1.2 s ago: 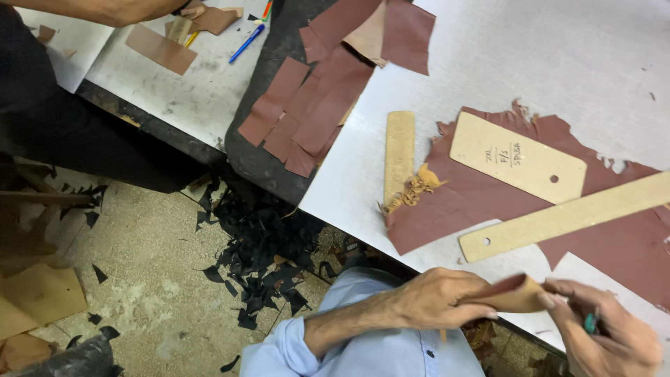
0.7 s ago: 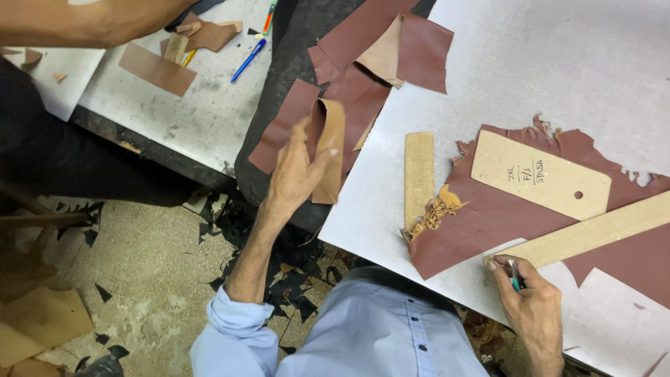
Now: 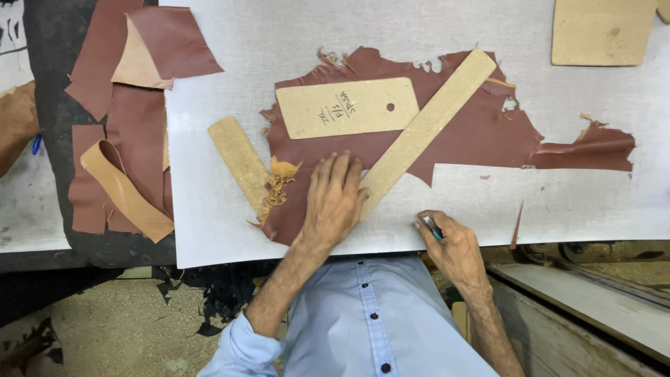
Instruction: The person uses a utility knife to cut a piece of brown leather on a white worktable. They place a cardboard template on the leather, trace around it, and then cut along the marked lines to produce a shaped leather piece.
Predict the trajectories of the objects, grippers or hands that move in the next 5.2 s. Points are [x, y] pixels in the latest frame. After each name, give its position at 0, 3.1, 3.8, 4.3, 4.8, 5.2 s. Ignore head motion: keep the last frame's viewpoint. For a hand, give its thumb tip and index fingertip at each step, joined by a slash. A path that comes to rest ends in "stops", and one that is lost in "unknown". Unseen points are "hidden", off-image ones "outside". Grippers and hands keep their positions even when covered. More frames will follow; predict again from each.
teal utility knife: [433, 229] hidden [510, 239] [540, 243] [521, 196] [520, 193]
long cardboard strip template: [424, 131] [385, 179] [425, 199] [446, 197] [422, 153] [420, 152]
left hand: [367, 192]/[357, 159] [369, 199]/[345, 175] [358, 222]/[342, 191] [362, 215]/[352, 179] [337, 183]/[324, 156] [335, 176]/[322, 156]

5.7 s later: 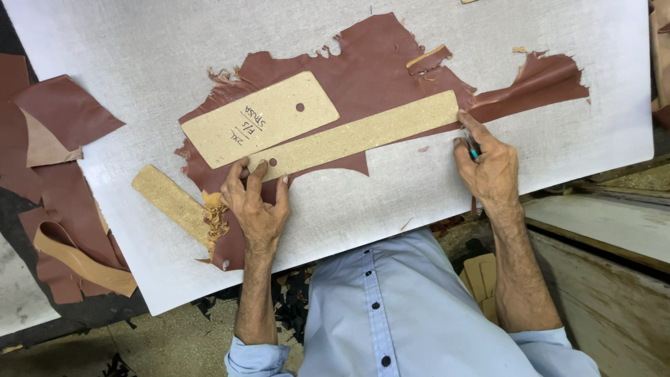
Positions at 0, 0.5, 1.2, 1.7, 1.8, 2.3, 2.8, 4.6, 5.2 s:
teal utility knife: [472, 148] [483, 170] [488, 161] [485, 152] [473, 157] [306, 171] [344, 174] [325, 171] [361, 163]
long cardboard strip template: [352, 137] [354, 135] [354, 133] [354, 133] [354, 133] [351, 136] [363, 134] [301, 154] [301, 154]
left hand: [286, 181]/[266, 165] [266, 178]/[256, 167] [285, 233]/[278, 224] [297, 228]/[291, 219] [286, 229]/[280, 221] [303, 154]/[318, 137] [322, 163]/[350, 141] [381, 309]/[387, 309] [216, 329]/[213, 326]
right hand: [460, 143]/[464, 114] [466, 170]/[478, 144] [482, 161]/[486, 150] [471, 154]/[478, 142] [459, 156]/[468, 143] [329, 174]/[313, 167] [298, 191]/[280, 180] [312, 182]/[301, 170] [338, 151]/[334, 142]

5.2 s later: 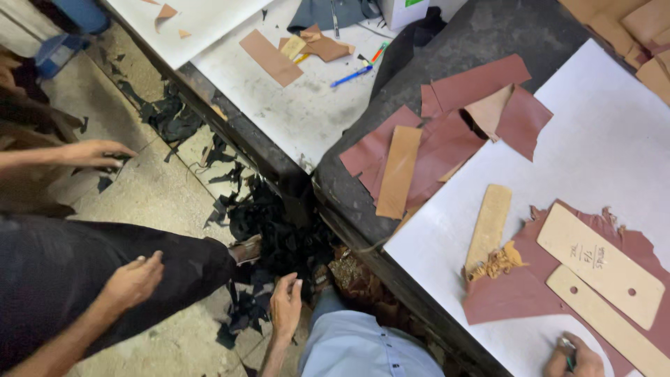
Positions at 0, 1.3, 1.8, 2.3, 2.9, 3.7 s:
teal utility knife: [568, 354] hidden hidden [587, 360] [569, 360] [572, 371]
left hand: [299, 278]/[294, 272] [427, 295]/[428, 274] [406, 269]/[399, 256] [400, 255]/[396, 243] [390, 254]/[387, 243] [389, 259]/[387, 247]

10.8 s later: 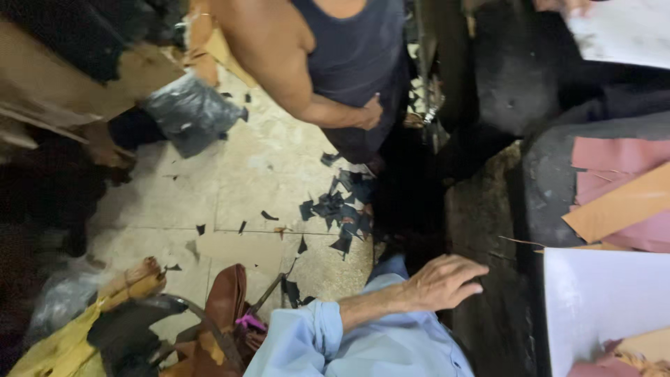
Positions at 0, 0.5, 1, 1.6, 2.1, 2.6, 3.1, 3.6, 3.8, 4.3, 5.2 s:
teal utility knife: hidden hidden [449, 344] outside outside outside outside outside outside outside outside
folded tan leather strip: [623, 205] [623, 205] [623, 205] [623, 205] [623, 205] [623, 205] [623, 205] [599, 195] [609, 151] [610, 176] [626, 196]
white cutting board: [607, 304] [607, 304] [607, 304] [607, 304] [607, 304] outside outside outside outside outside outside
pile of brown leather pieces: [618, 168] [618, 168] [618, 168] [618, 168] [618, 168] [618, 168] [618, 168] outside outside outside outside
right hand: [567, 345]/[561, 340] [471, 298]/[460, 290] [418, 313]/[406, 302] outside outside outside outside outside outside outside outside

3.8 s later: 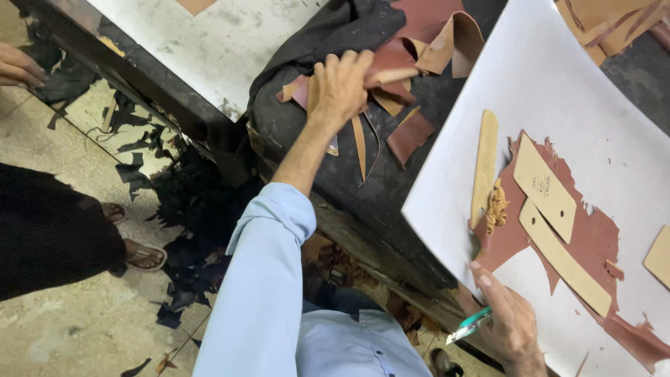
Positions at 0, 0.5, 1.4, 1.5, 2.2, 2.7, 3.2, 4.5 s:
teal utility knife: [470, 325] [416, 302] [459, 273] [459, 272] [466, 267] [459, 269] [467, 289] outside
folded tan leather strip: [296, 90] [313, 106] [327, 119] stops
white cutting board: [576, 178] [588, 173] [530, 147] stops
left hand: [362, 84]/[367, 60] [365, 97]/[368, 52] [374, 215]/[368, 180] [361, 264]/[351, 233] [293, 341]/[279, 297] [339, 330]/[338, 317] [427, 343]/[419, 326] [411, 367]/[413, 350]
right hand: [461, 290]/[490, 275] [424, 280]/[427, 259] [457, 273]/[462, 259] [458, 271]/[462, 258] [466, 268]/[469, 264] [460, 263]/[465, 258] [463, 284]/[472, 274] outside

